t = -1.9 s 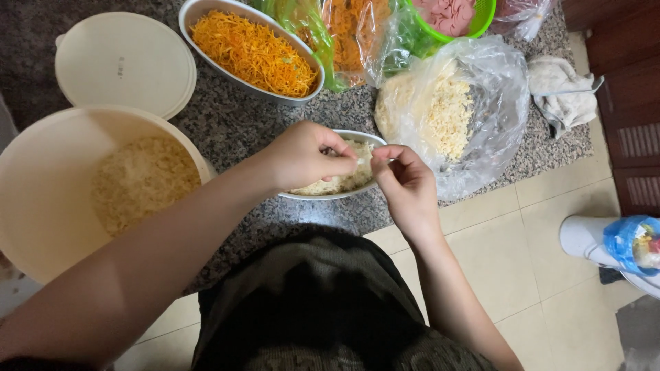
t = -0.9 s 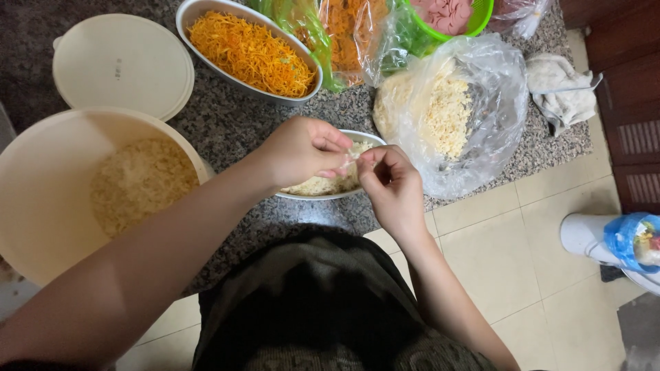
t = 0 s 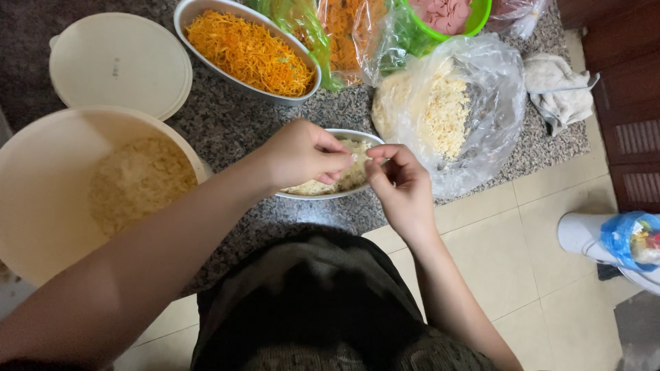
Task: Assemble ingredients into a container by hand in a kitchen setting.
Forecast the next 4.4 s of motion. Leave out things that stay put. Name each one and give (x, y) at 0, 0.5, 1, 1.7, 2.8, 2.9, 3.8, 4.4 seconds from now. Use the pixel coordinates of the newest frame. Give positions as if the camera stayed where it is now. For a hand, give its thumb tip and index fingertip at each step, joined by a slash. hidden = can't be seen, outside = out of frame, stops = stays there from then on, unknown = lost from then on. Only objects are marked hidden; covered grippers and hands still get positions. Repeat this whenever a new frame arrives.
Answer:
small clump of white shreds: (351, 158) (342, 165) (339, 164) (348, 161) (342, 163) (341, 164) hidden hidden
left hand: (354, 162)/(351, 153) (354, 155)/(352, 157) (345, 155)/(353, 149) (345, 163)/(352, 145) (343, 162)/(349, 131) (345, 163)/(351, 131) (351, 141)/(348, 122) (336, 154)/(335, 132)
right hand: (369, 165)/(369, 157) (374, 167)/(375, 157) (368, 165)/(368, 161) (367, 163)/(365, 161) (365, 161)/(367, 158) (354, 166)/(359, 156) (352, 165)/(356, 156) (368, 154)/(363, 153)

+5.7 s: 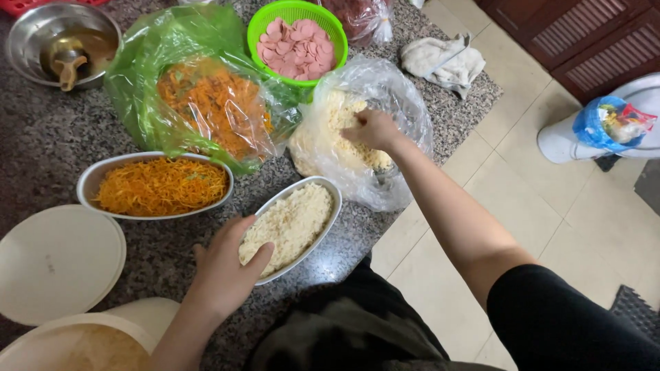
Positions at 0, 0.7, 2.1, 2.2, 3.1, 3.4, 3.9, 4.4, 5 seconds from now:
handful of white shreds: (356, 132) (348, 120) (236, 232) (237, 233) stops
left hand: (270, 243)/(257, 217) (249, 223)/(261, 214) (261, 226)/(260, 220) (267, 227)/(264, 219) (261, 231)/(257, 224) (263, 233)/(260, 228) (251, 224)/(250, 221) (266, 234)/(261, 228) (260, 229)/(258, 222)
right hand: (341, 133)/(360, 132) (337, 124)/(345, 128) (270, 220)/(269, 221) (265, 221)/(264, 222) (266, 227)/(266, 225) (264, 229)/(264, 228) (273, 218)/(270, 220) (267, 230)/(266, 230) (264, 224)/(263, 226)

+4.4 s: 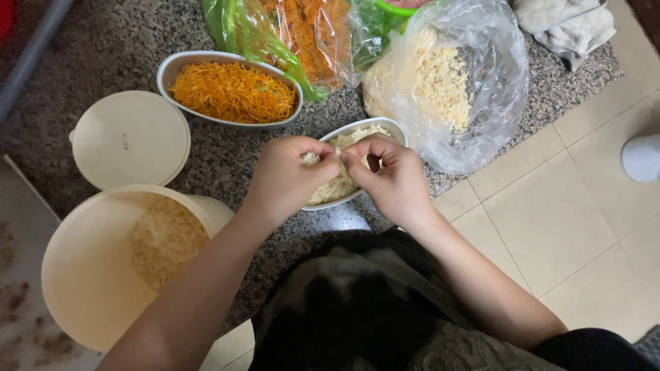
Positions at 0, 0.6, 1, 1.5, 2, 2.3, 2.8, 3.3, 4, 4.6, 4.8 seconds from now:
left hand: (344, 162)/(339, 155) (341, 154)/(339, 147) (338, 155)/(337, 154) (338, 155)/(335, 150) (341, 159)/(337, 154) (339, 155)/(337, 149) (341, 166)/(338, 163) (330, 137)/(335, 140) (333, 163)/(328, 132) stops
right hand: (345, 159)/(344, 158) (345, 151)/(342, 152) (344, 152)/(344, 149) (343, 155)/(344, 153) (344, 155)/(343, 154) (352, 142)/(350, 141) (357, 149)/(359, 145) (352, 153)/(351, 149) (345, 166)/(345, 157) (343, 164)/(344, 158) (352, 156)/(352, 152)

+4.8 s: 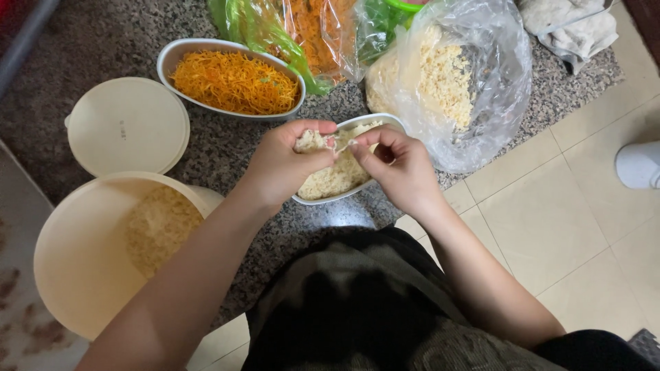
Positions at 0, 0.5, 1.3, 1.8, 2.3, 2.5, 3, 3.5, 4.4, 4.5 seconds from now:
handful of white shreds: (316, 144) (315, 149) (320, 151) (320, 150) (324, 152) (323, 151) (322, 153) (324, 160) (325, 165) (325, 166)
left hand: (336, 162)/(332, 129) (347, 148)/(343, 147) (342, 157)/(343, 157) (342, 155)/(341, 151) (329, 156)/(337, 131) (334, 159)/(337, 131) (334, 162)/(339, 133) (336, 149)/(336, 137) (337, 151)/(338, 143) (335, 151)/(337, 143)
right hand: (355, 151)/(355, 147) (350, 155)/(346, 153) (356, 157)/(354, 154) (370, 149)/(371, 136) (340, 160)/(348, 147) (354, 151)/(354, 150) (360, 154)/(360, 149) (351, 159)/(352, 157) (370, 146)/(366, 143) (363, 152)/(358, 144)

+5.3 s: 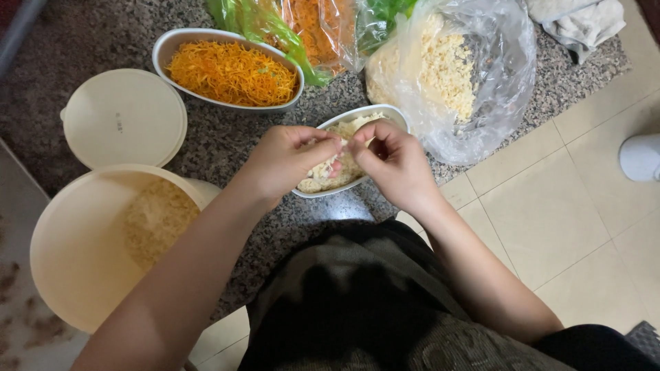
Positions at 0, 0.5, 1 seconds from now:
left hand: (342, 143)/(336, 138) (330, 151)/(343, 136) (336, 159)/(335, 122)

